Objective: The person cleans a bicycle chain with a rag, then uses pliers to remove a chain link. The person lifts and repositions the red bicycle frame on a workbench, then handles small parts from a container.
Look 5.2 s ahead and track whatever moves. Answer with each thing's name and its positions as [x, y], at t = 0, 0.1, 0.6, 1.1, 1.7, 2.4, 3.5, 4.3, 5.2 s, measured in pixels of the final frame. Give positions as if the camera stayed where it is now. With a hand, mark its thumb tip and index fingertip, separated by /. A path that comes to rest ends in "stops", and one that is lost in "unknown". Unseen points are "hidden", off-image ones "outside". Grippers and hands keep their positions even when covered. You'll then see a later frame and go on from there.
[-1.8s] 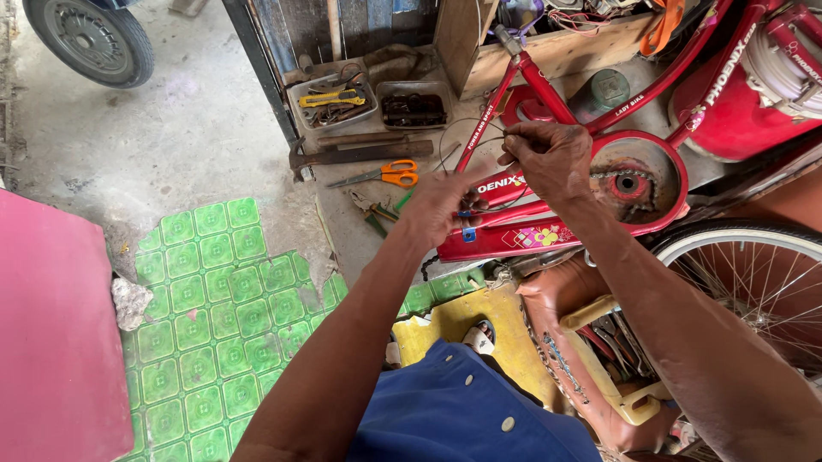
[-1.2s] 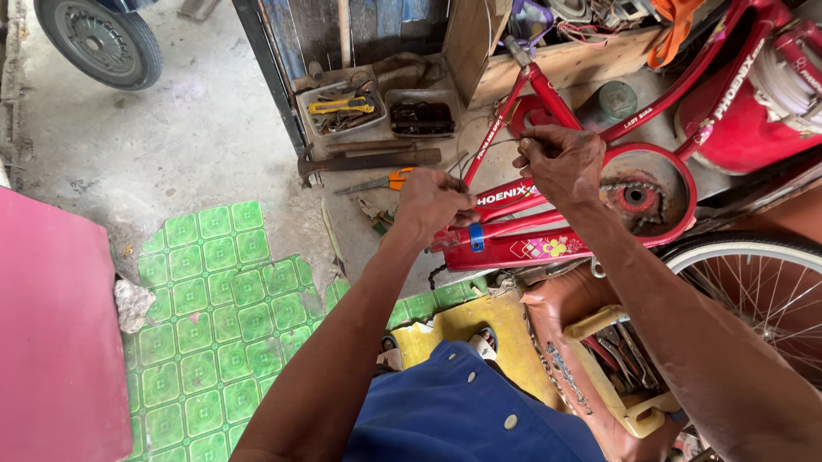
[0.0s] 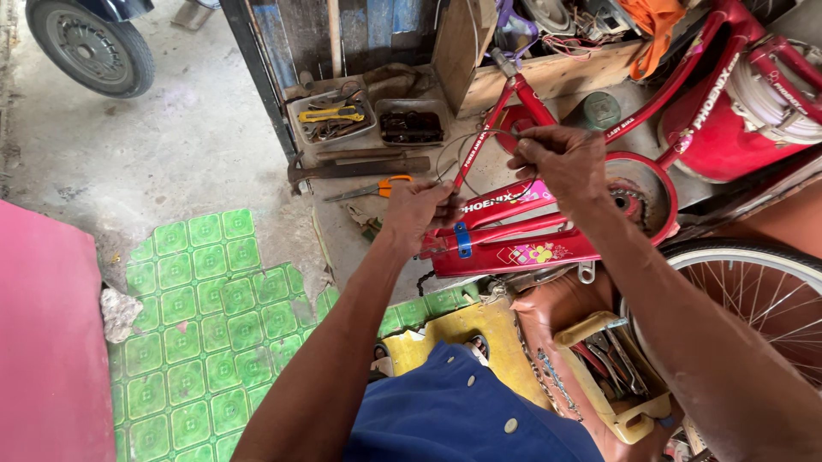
thin looped wire: [465, 136] [475, 131] [477, 131] [479, 135] [474, 126] [494, 139] [476, 136] [440, 156] [365, 185]
left hand: [450, 182]/[456, 193] [454, 175]/[465, 183] [464, 178]/[484, 191] [444, 156]/[478, 204] [459, 165]/[471, 181] [485, 218]/[478, 213] [471, 195]/[471, 187] [425, 194]/[432, 194] [361, 166]/[361, 167]
right hand: [525, 143]/[521, 135] [522, 143]/[517, 137] [535, 142]/[531, 134] [527, 147]/[524, 139] [525, 136]/[521, 130] [544, 135]/[538, 128] [514, 156]/[513, 154] [480, 173]/[479, 171] [452, 132]/[448, 135]

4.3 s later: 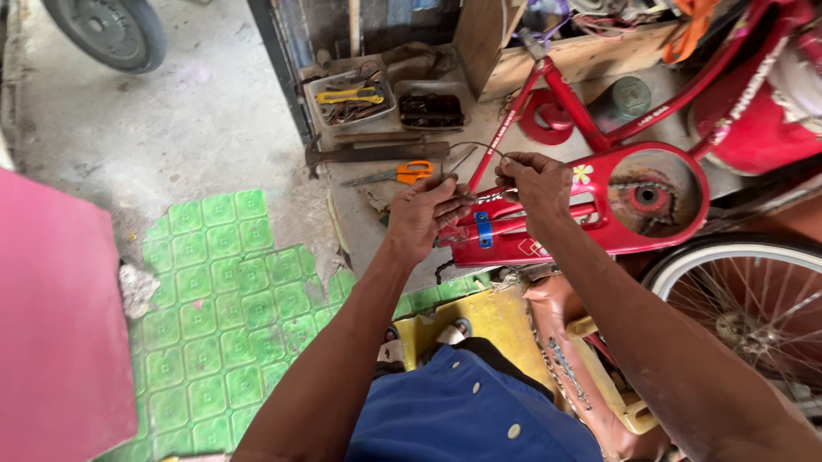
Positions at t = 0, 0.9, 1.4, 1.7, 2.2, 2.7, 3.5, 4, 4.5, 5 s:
thin looped wire: [465, 144] [385, 171] [369, 142] [366, 147] [363, 154] stops
left hand: [449, 184]/[456, 184] [382, 152]/[382, 152] [375, 141]/[369, 142] [396, 142]/[382, 136] [413, 109]/[408, 110] [411, 105]/[409, 101] [412, 107]/[410, 103] [413, 113]/[412, 112] [412, 106]/[411, 106] [413, 95]/[407, 84]
right hand: [506, 163]/[505, 160] [478, 119]/[473, 121] [420, 111]/[424, 110] [428, 107]/[428, 107] [420, 94]/[423, 85] [416, 100]/[419, 93] [419, 98]/[425, 93] [422, 99]/[418, 93] [418, 86]/[419, 86] [424, 82]/[422, 85]

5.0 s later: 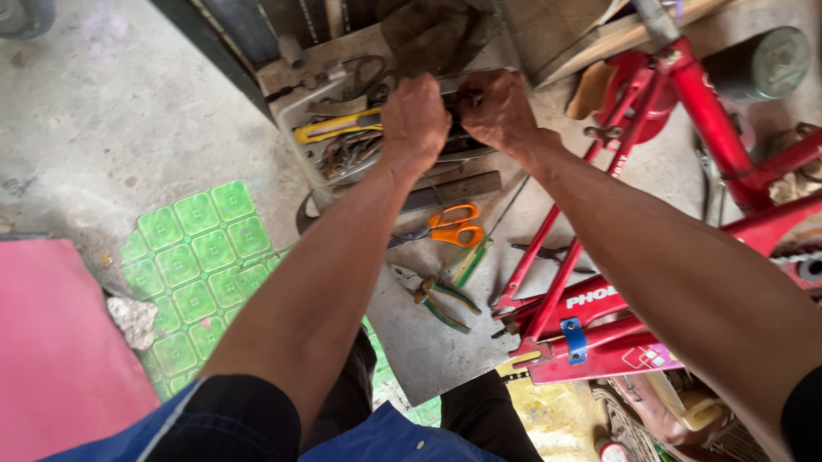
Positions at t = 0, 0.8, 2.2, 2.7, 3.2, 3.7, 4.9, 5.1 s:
dirty olive rag: [437, 35] [437, 35] [454, 32] [548, 275] [614, 341] [585, 322] [568, 314] [567, 313]
left hand: [443, 109]/[431, 92] [453, 99]/[442, 84] [461, 56]/[457, 71] [556, 263]/[557, 264] [634, 333]/[629, 336] [574, 318]/[563, 315] [553, 334]/[549, 312] [551, 333]/[544, 315]
right hand: [462, 93]/[458, 94] [472, 95]/[473, 87] [492, 1]/outside [579, 263]/[575, 249] [670, 349]/[660, 335] [639, 337]/[623, 325] [610, 368]/[617, 342] [600, 367]/[612, 343]

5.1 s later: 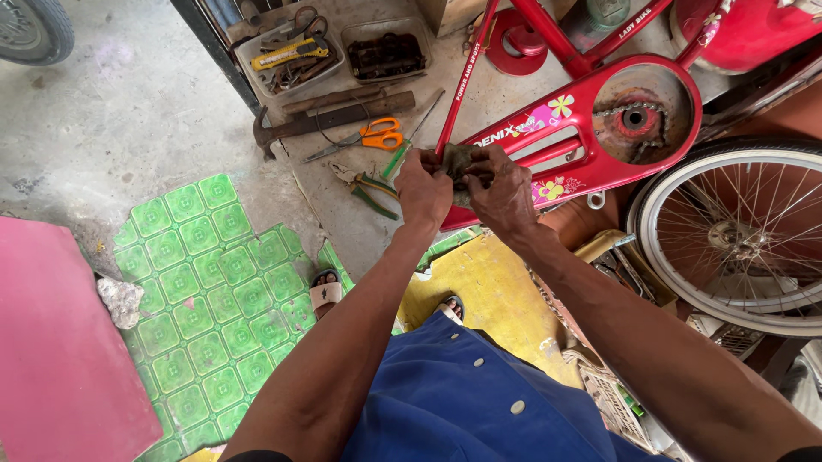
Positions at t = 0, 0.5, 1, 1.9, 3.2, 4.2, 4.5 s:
left hand: [440, 172]/[435, 160] [447, 171]/[443, 166] [461, 176]/[447, 175] [452, 171]/[446, 162] [454, 157]/[445, 151] [463, 157]/[462, 153] [468, 154]/[467, 146]
right hand: [467, 177]/[474, 157] [477, 174]/[479, 146] [487, 180]/[483, 166] [463, 169]/[465, 166] [469, 154]/[466, 156] [474, 147]/[472, 157] [485, 140]/[479, 149]

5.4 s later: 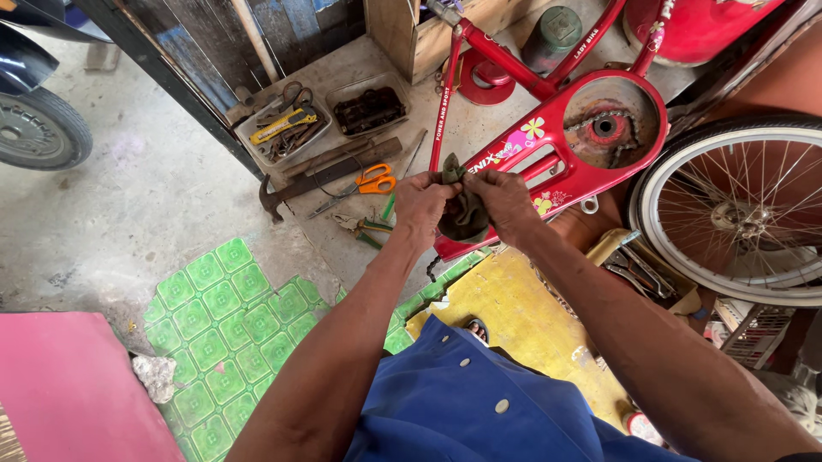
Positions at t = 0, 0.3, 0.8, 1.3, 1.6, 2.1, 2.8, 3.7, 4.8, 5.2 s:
dirty olive rag: [462, 205] [471, 201] [466, 197] [458, 192] [449, 198] [452, 200] [450, 196] [448, 199] [446, 195] [457, 208]
left hand: [458, 186]/[457, 181] [459, 180]/[461, 178] [448, 179]/[445, 175] [446, 175]/[443, 172] [451, 177]/[448, 175] [451, 182]/[453, 180] [448, 187]/[446, 177] [438, 179]/[435, 178] [434, 181]/[437, 175] [449, 180]/[450, 177]
right hand: [466, 175]/[464, 182] [480, 171]/[469, 179] [485, 169]/[474, 173] [482, 177]/[477, 174] [465, 179]/[454, 166] [465, 186]/[464, 178] [467, 187]/[459, 178] [473, 176]/[468, 184] [458, 179]/[464, 181] [456, 177]/[457, 176]

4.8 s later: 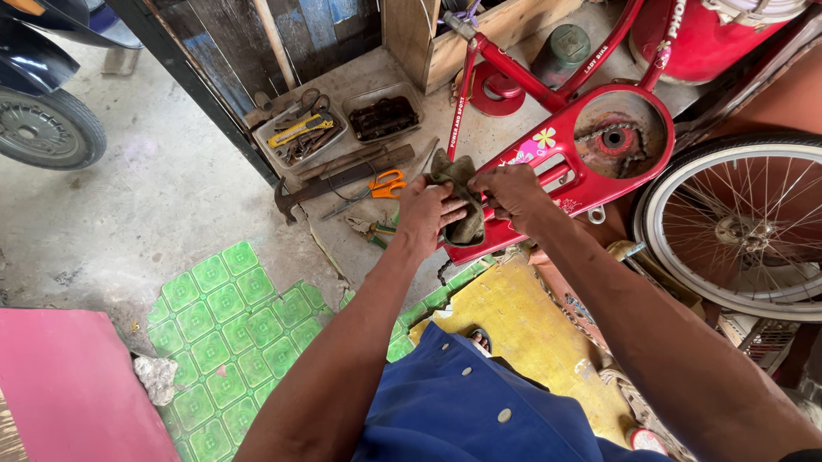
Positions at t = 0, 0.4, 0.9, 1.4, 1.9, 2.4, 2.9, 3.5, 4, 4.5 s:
dirty olive rag: [460, 199] [470, 212] [461, 219] [452, 222] [445, 232] [410, 219] [357, 180] [312, 155] stops
small metal chain link: [483, 195] [475, 194] [466, 193] [457, 191] [443, 193] [414, 182] [398, 166] hidden hidden hidden
left hand: [449, 185]/[451, 180] [463, 184]/[465, 182] [455, 185]/[449, 184] [453, 186]/[448, 189] [442, 176]/[437, 187] [409, 176]/[402, 177] [351, 140]/[342, 139] [315, 117]/[303, 118] [395, 193]/[392, 186] [433, 254]/[436, 243]
right hand: [472, 184]/[478, 186] [471, 182]/[472, 180] [466, 192]/[462, 181] [461, 196]/[464, 185] [445, 196]/[453, 198] [419, 180]/[426, 186] [401, 167]/[409, 175] [388, 162]/[396, 174] [441, 182]/[446, 190] [447, 230]/[450, 239]

